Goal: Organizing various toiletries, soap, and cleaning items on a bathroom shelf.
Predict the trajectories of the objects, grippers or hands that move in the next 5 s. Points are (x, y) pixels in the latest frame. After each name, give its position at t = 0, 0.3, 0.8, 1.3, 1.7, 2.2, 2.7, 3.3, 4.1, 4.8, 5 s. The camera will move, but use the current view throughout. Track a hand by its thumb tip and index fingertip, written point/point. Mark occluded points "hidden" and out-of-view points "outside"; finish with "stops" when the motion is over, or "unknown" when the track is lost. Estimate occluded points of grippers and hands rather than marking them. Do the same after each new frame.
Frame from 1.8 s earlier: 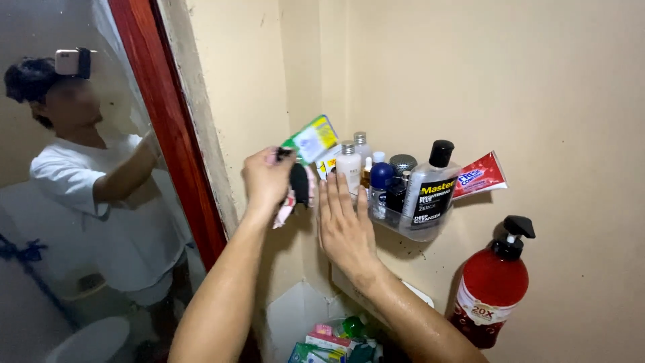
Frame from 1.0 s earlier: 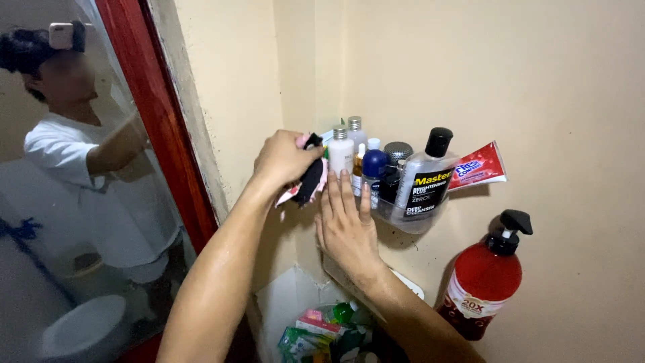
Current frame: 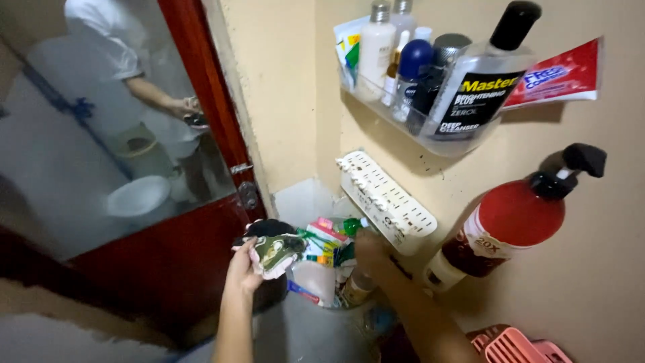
pink and black cleaning rag: (272, 248) (248, 279) (274, 305) (308, 282) (300, 245) (231, 242) (197, 219) (199, 268) (333, 272) (260, 175) (261, 184)
white and teal conditioner sachet: hidden hidden (348, 238) (346, 248) hidden hidden hidden (251, 245) (318, 233) (298, 204) (275, 149)
left hand: (256, 238)/(264, 235) (238, 275)/(244, 269) (265, 297)/(269, 294) (299, 271)/(304, 272) (314, 268)/(318, 255) (279, 286)/(266, 248) (248, 282)/(233, 239) (211, 275)/(214, 235) (348, 298)/(353, 267) (288, 210)/(294, 186) (249, 190)/(253, 174)
right hand: (361, 241)/(361, 237) (356, 244)/(360, 241) (352, 237)/(359, 235) (341, 246)/(340, 248) (366, 239)/(298, 238) (313, 235)/(235, 235) (268, 217)/(196, 209) (261, 231)/(252, 214) (357, 237)/(305, 237) (302, 184)/(264, 165) (289, 142)/(253, 123)

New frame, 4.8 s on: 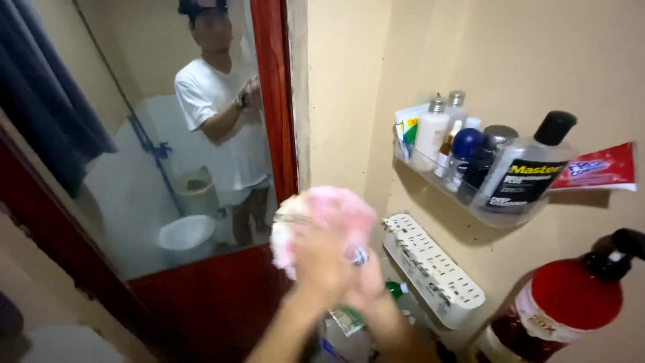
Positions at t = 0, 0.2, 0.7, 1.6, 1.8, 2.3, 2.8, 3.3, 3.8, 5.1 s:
pink and black cleaning rag: (322, 227) (325, 234) (325, 140) (378, 125) (371, 130) (374, 130) (371, 129) (376, 140) (385, 140) (271, 325)
green and yellow shampoo sachet: hidden hidden (423, 95) (423, 95) (423, 95) (423, 95) (423, 95) (410, 105) (413, 116) hidden
white and teal conditioner sachet: (357, 256) (343, 207) (351, 119) (406, 103) (409, 115) (408, 123) (397, 129) stops
left hand: (345, 262)/(350, 241) (315, 239)/(318, 225) (339, 115)/(339, 121) (400, 102)/(398, 107) (397, 116)/(397, 117) (417, 105)/(404, 120) (395, 119)/(383, 107) (397, 118)/(387, 117) (405, 122)/(404, 118) (272, 348)/(267, 325)
right hand: (363, 238)/(329, 218) (357, 200)/(326, 182) (346, 164)/(369, 115) (372, 166)/(392, 138) (373, 170)/(393, 143) (370, 171)/(389, 145) (382, 163)/(401, 150) (389, 168)/(403, 151) (382, 181)/(398, 163) (341, 296)/(328, 291)

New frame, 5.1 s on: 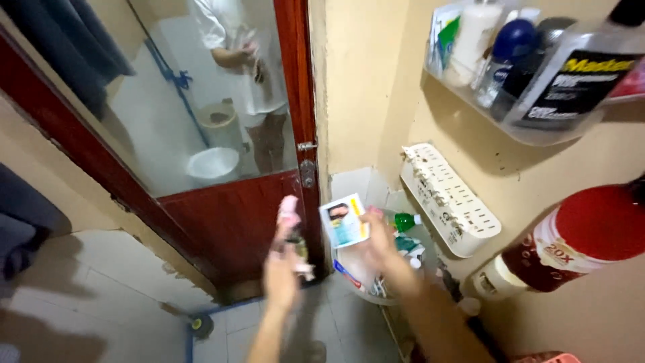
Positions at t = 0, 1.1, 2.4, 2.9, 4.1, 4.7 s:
pink and black cleaning rag: (292, 237) (355, 287) (306, 242) (309, 223) (369, 240) (363, 290)
white and teal conditioner sachet: (345, 221) hidden (332, 250) (348, 268) (396, 270) (430, 223)
left hand: (293, 255)/(289, 237) (363, 322)/(371, 292) (284, 246)/(299, 253) (328, 290)/(343, 256) (400, 288)/(409, 258) (365, 238)/(377, 248)
right hand: (361, 217)/(349, 212) (430, 268)/(330, 271) (323, 233)/(331, 210) (417, 273)/(323, 235) (502, 278)/(387, 257) (444, 241)/(442, 210)

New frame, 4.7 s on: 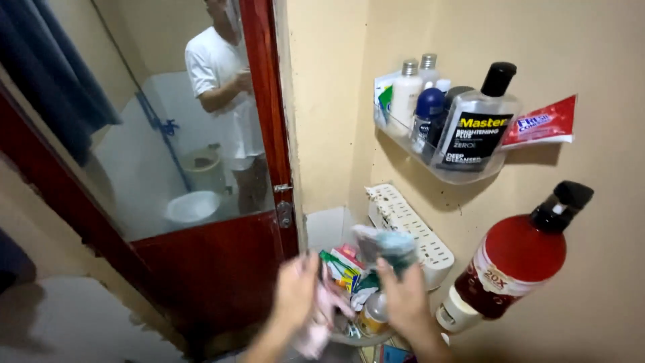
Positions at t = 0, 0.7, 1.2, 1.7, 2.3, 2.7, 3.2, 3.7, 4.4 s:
pink and black cleaning rag: (321, 313) (321, 98) (350, 98) (353, 95) (347, 89) (333, 94) (272, 270) (248, 299) (269, 304)
white and teal conditioner sachet: (386, 249) (344, 55) (386, 56) (384, 61) (373, 83) stops
green and yellow shampoo sachet: hidden hidden hidden hidden hidden hidden hidden (337, 250) (260, 252)
left hand: (323, 262)/(335, 272) (341, 57)/(345, 65) (379, 54)/(388, 68) (391, 53)/(396, 58) (387, 51)/(373, 79) (351, 42)/(351, 56) (255, 251)/(258, 251) (249, 294)/(248, 291) (279, 319)/(277, 282)
right hand: (387, 258)/(385, 232) (341, 126)/(354, 98) (345, 104)/(363, 78) (352, 103)/(365, 82) (358, 107)/(373, 84) (343, 161)/(346, 147) (322, 260)/(331, 255) (336, 245)/(337, 236) (323, 267)/(250, 247)

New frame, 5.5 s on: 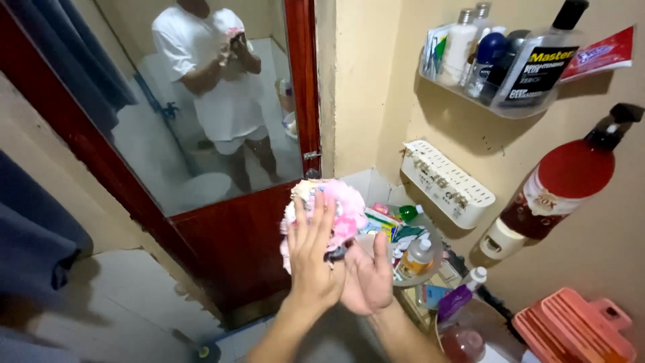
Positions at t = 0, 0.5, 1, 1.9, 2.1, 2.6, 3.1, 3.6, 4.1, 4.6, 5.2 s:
pink and black cleaning rag: (324, 222) (420, 272) (443, 275) (389, 258) (399, 281) (402, 276) (394, 201) (358, 87) (378, 53) (381, 48) (408, 67)
green and yellow shampoo sachet: hidden (426, 225) (430, 240) (437, 268) (441, 258) (437, 250) (456, 198) (384, 55) (425, 27) (421, 16) (440, 19)
left hand: (359, 262)/(341, 211) (413, 300)/(407, 261) (464, 302)/(450, 261) (390, 269)/(394, 269) (383, 271)/(401, 267) (392, 267)/(398, 257) (413, 177)/(409, 165) (366, 62)/(368, 57) (392, 25)/(395, 17) (393, 17)/(395, 8) (423, 38)/(429, 32)
right hand: (392, 226)/(328, 212) (448, 223)/(405, 214) (424, 259)/(397, 238) (430, 240)/(415, 236) (438, 231)/(424, 225) (420, 231)/(424, 204) (422, 189)/(418, 166) (406, 96)/(413, 79) (394, 97)/(420, 50) (400, 90)/(420, 42) (444, 86)/(453, 58)

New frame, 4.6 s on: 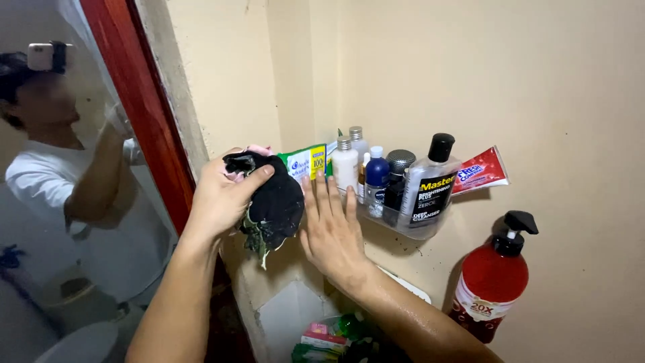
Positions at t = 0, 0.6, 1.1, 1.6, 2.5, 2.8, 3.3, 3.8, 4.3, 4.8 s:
pink and black cleaning rag: (268, 202) (305, 200) (319, 225) (322, 253) (329, 249) (329, 250) (329, 248) (332, 248) stops
green and yellow shampoo sachet: (340, 134) (340, 134) (340, 134) (340, 134) (340, 134) (349, 135) (356, 138) (362, 142) (368, 145) hidden
green and yellow shampoo sachet: (303, 164) (324, 151) (332, 165) (334, 160) (331, 167) (338, 158) (326, 168) (326, 168) (326, 168) (332, 184)
left hand: (272, 168)/(272, 156) (313, 169)/(316, 161) (320, 203)/(325, 191) (332, 162)/(328, 155) (327, 176)/(327, 170) (334, 165)/(329, 156) (341, 137)/(344, 141) (342, 141)/(349, 136) (339, 128)/(343, 126) (329, 172)/(335, 156)
right hand: (305, 230)/(311, 179) (351, 226)/(350, 194) (316, 234)/(340, 183) (338, 264)/(337, 245) (347, 263)/(347, 243) (347, 265)/(347, 244) (348, 265)/(348, 243) (351, 262)/(351, 241) stops

